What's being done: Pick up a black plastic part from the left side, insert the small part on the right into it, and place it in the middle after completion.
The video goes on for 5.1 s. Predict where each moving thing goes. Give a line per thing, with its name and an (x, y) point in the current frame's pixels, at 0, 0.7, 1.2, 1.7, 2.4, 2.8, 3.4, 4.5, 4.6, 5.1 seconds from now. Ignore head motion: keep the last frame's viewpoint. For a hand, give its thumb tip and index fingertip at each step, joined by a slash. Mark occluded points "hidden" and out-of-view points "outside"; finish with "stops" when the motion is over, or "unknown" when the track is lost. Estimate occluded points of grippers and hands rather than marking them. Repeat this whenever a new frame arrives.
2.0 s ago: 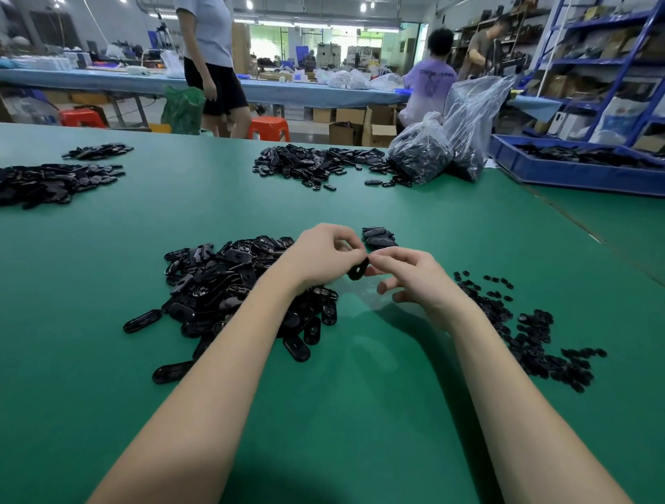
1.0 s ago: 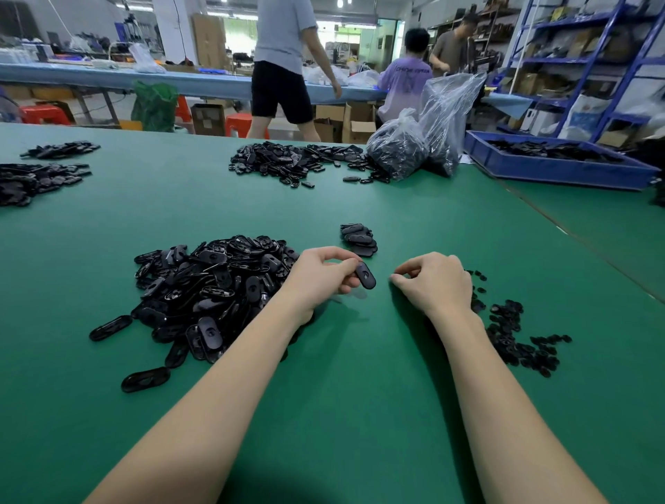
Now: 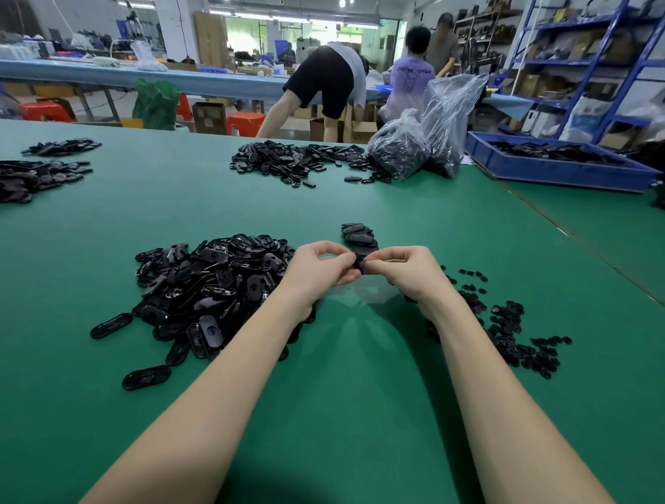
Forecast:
left hand: (352, 258)/(352, 258) (354, 257)/(354, 259) (353, 264)/(353, 253) (353, 272)/(350, 261) (356, 275)/(358, 267) (353, 273)/(354, 265) (347, 258)/(350, 253) (349, 235)/(355, 253) (340, 252)/(345, 264) (308, 287)/(324, 285)
right hand: (364, 265)/(367, 263) (361, 262)/(371, 263) (358, 258)/(364, 263) (361, 270)/(363, 269) (359, 271)/(368, 271) (354, 267)/(365, 267) (381, 245)/(378, 252) (368, 251)/(364, 258) (365, 251)/(362, 258) (363, 255)/(360, 261)

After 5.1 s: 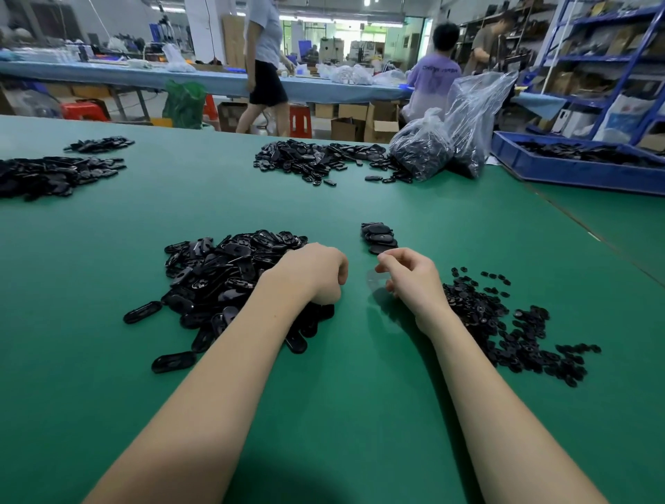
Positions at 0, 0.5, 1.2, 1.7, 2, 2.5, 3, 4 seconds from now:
black oval plastic part: hidden (375, 253) (388, 271) (376, 267) (372, 259) (376, 254) (379, 262) (373, 254)
left hand: (327, 283)/(343, 283) (370, 259)/(380, 247) (386, 274)/(386, 259) (371, 265)/(375, 261) (366, 270)/(371, 259) (366, 256)/(371, 251) (365, 265)/(379, 257) (375, 263)/(379, 252)
right hand: (383, 254)/(379, 259) (386, 249)/(384, 256) (426, 276)/(425, 275) (418, 263)/(420, 264) (392, 259)/(393, 256) (387, 260)/(385, 257) (385, 261)/(388, 256) (379, 255)/(388, 259)

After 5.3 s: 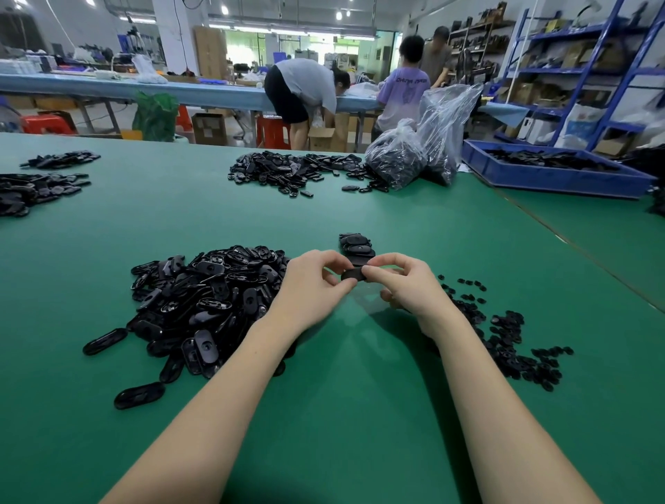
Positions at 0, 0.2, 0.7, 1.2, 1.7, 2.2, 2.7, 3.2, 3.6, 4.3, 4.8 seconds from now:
black oval plastic part: (353, 274) (351, 279) (361, 252) (361, 244) hidden hidden hidden hidden hidden hidden hidden
black oval plastic part: hidden hidden hidden hidden hidden (304, 279) (353, 274) (360, 282) stops
left hand: (354, 281)/(353, 273) (350, 282)/(349, 273) (359, 259)/(355, 245) (359, 253)/(353, 240) (359, 275)/(356, 276) (297, 277)/(307, 271) (352, 268)/(354, 271) (353, 276)/(355, 273) (351, 275)/(348, 273) (352, 279)/(349, 268) (348, 283)/(354, 268)
right hand: (363, 267)/(368, 268) (371, 256)/(371, 274) (400, 244)/(384, 265) (395, 247)/(380, 266) (375, 253)/(365, 270) (356, 266)/(353, 284) (387, 261)/(377, 271) (409, 292)/(400, 287) (383, 275)/(386, 274) (370, 274)/(371, 271) (370, 270)/(367, 271)

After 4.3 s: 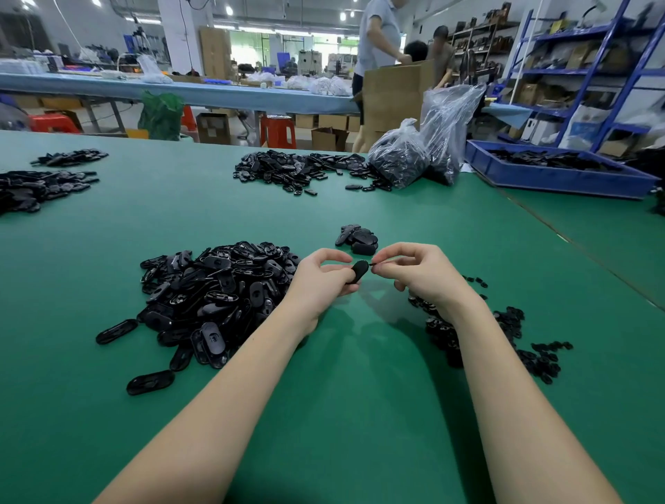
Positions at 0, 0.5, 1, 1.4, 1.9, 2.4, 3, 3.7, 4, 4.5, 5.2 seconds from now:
black oval plastic part: (357, 271) (359, 274) (363, 272) (366, 272) (359, 272) (358, 273) (357, 273) (349, 259) (346, 244) hidden hidden
left hand: (355, 273)/(352, 263) (352, 277)/(357, 263) (357, 278)/(358, 266) (360, 278)/(361, 267) (353, 276)/(357, 264) (360, 282)/(359, 272) (357, 281)/(358, 273) (346, 262)/(346, 256) (344, 250)/(338, 245) (347, 243)/(350, 249) (319, 282)/(318, 274)
right hand: (373, 269)/(374, 266) (373, 265)/(371, 266) (369, 270)/(372, 269) (368, 270)/(374, 268) (363, 270)/(373, 273) (363, 275)/(369, 277) (364, 278)/(374, 278) (374, 260)/(376, 264) (371, 262)/(371, 268) (369, 266)/(368, 273) (354, 280)/(354, 285)

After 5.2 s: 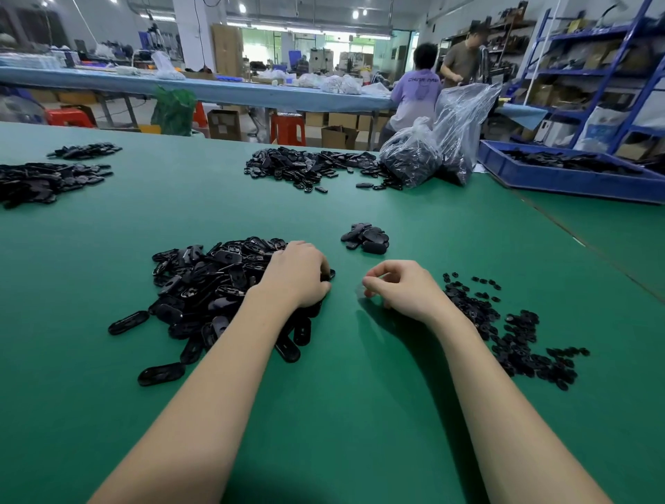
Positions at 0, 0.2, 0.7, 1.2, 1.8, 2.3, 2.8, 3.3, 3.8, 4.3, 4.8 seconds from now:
black oval plastic part: (328, 274) (334, 277) (371, 267) (381, 271) (374, 271) (374, 259) (377, 259) (381, 260) (382, 259) (382, 263) (373, 262)
left hand: (329, 279)/(328, 271) (333, 274)/(336, 269) (363, 261)/(371, 263) (371, 274)/(376, 268) (360, 281)/(366, 271) (374, 279)/(372, 267) (369, 245)/(372, 252) (374, 253)/(374, 256) (373, 249)/(373, 254) (379, 257)/(383, 253) (372, 269)/(374, 261)
right hand: (365, 278)/(365, 283) (368, 276)/(366, 280) (377, 266)/(377, 267) (438, 274)/(428, 269) (423, 274)/(419, 276) (386, 257)/(382, 254) (383, 259)/(383, 255) (384, 262)/(389, 258) (382, 256)/(386, 258) (379, 256)/(387, 259) (377, 265)/(386, 265)

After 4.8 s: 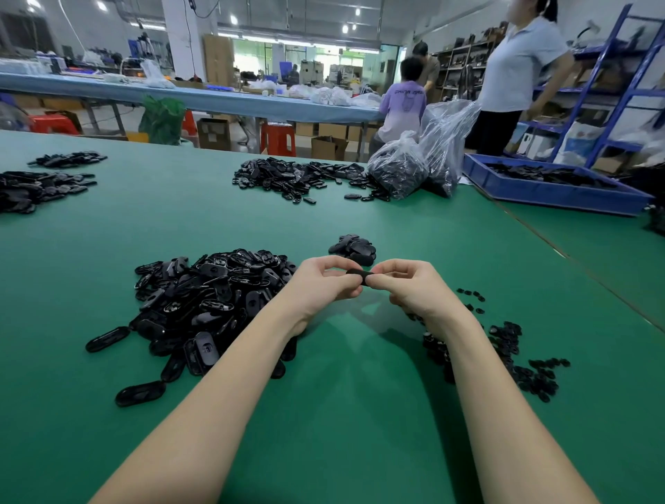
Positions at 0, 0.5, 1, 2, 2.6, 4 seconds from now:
left hand: (358, 282)/(361, 274) (358, 287)/(359, 280) (352, 282)/(354, 268) (347, 269)/(350, 266) (306, 332)/(307, 307) (361, 301)/(360, 281)
right hand: (364, 278)/(372, 279) (362, 283)/(372, 285) (360, 276)/(369, 275) (360, 288)/(360, 292) (355, 292)/(357, 296) (398, 301)/(399, 301)

